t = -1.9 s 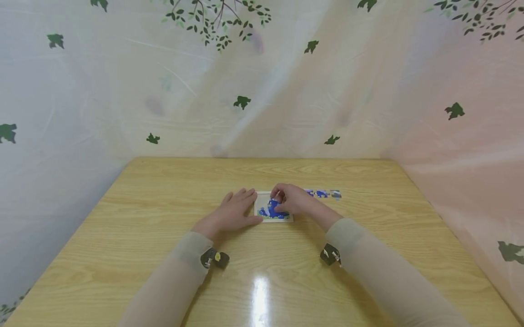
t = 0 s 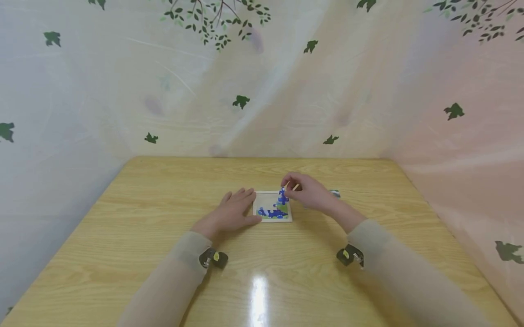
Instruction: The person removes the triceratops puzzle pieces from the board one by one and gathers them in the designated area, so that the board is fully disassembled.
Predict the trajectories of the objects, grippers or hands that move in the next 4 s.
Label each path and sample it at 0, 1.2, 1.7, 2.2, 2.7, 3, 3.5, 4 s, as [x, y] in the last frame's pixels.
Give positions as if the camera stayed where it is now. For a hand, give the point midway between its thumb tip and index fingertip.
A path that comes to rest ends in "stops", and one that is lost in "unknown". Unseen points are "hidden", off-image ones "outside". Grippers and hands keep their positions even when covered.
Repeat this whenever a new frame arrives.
dark blue puzzle piece: [282, 197] [324, 200] [324, 207] stops
right hand: [284, 190] [324, 193] [325, 200] stops

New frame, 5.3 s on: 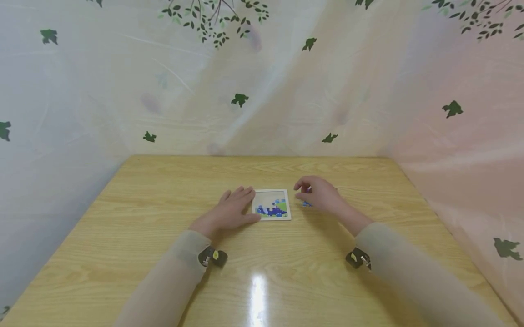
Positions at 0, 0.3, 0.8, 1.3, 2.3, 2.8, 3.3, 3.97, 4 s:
green and light blue puzzle piece: [281, 204] [281, 204] [280, 204] [280, 204] [281, 202] [283, 198] [304, 189] [328, 189] [330, 189]
right hand: [297, 193] [284, 198] [278, 203] [279, 204] [280, 202] [283, 198] [303, 189] [330, 188] [331, 188]

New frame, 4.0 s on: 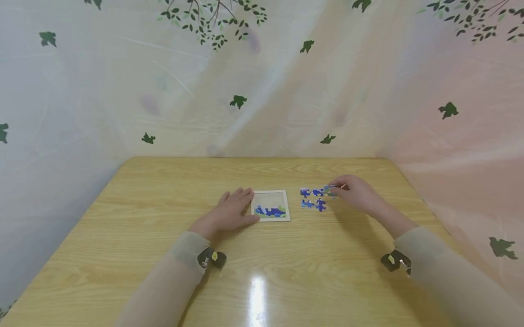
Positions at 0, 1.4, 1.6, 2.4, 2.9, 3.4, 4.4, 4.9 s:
green and light blue puzzle piece: [328, 190] [333, 205] stops
right hand: [329, 189] [337, 203] [337, 204] [332, 189] [292, 190] [266, 200] [261, 210] [262, 209]

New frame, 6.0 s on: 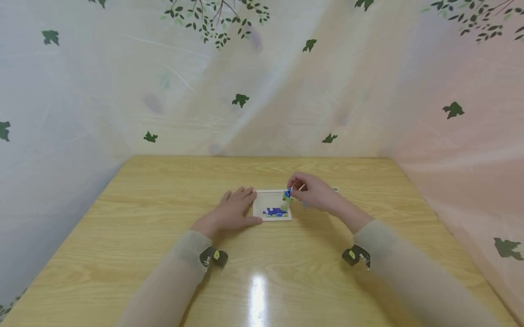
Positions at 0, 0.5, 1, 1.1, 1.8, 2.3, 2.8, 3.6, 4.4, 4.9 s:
blue and green corner puzzle piece: [287, 196] [306, 196] [309, 206] [310, 208] [310, 216] stops
right hand: [290, 191] [310, 193] [313, 202] [313, 204] [311, 211] [310, 213] [310, 214] [310, 215] [310, 215] [306, 205]

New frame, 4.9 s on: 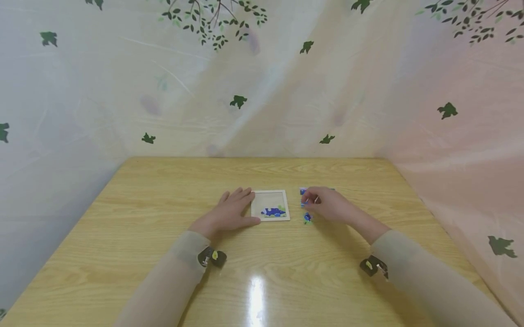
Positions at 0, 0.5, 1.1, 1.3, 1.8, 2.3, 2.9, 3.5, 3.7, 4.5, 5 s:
blue and white puzzle piece: [269, 213] [269, 213] [269, 213] [269, 213] [268, 213] [268, 213] [270, 212] [269, 212] [270, 210] [288, 195] [310, 199]
right hand: [304, 205] [291, 203] [274, 205] [272, 207] [269, 212] [269, 214] [270, 213] [271, 213] [271, 212] [288, 195] [311, 198]

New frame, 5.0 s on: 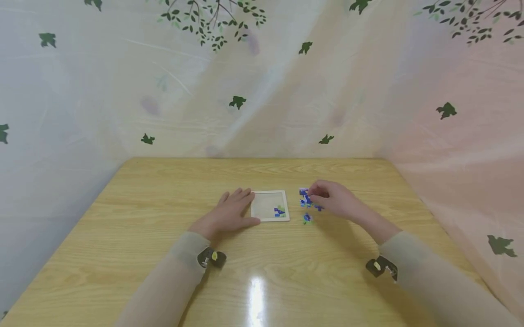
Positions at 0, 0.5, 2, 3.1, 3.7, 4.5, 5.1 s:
blue and white puzzle piece: [309, 199] [320, 206] [322, 221] [323, 219] hidden hidden hidden
right hand: [309, 198] [323, 206] [323, 218] [315, 205] [285, 206] [278, 210] [279, 210]

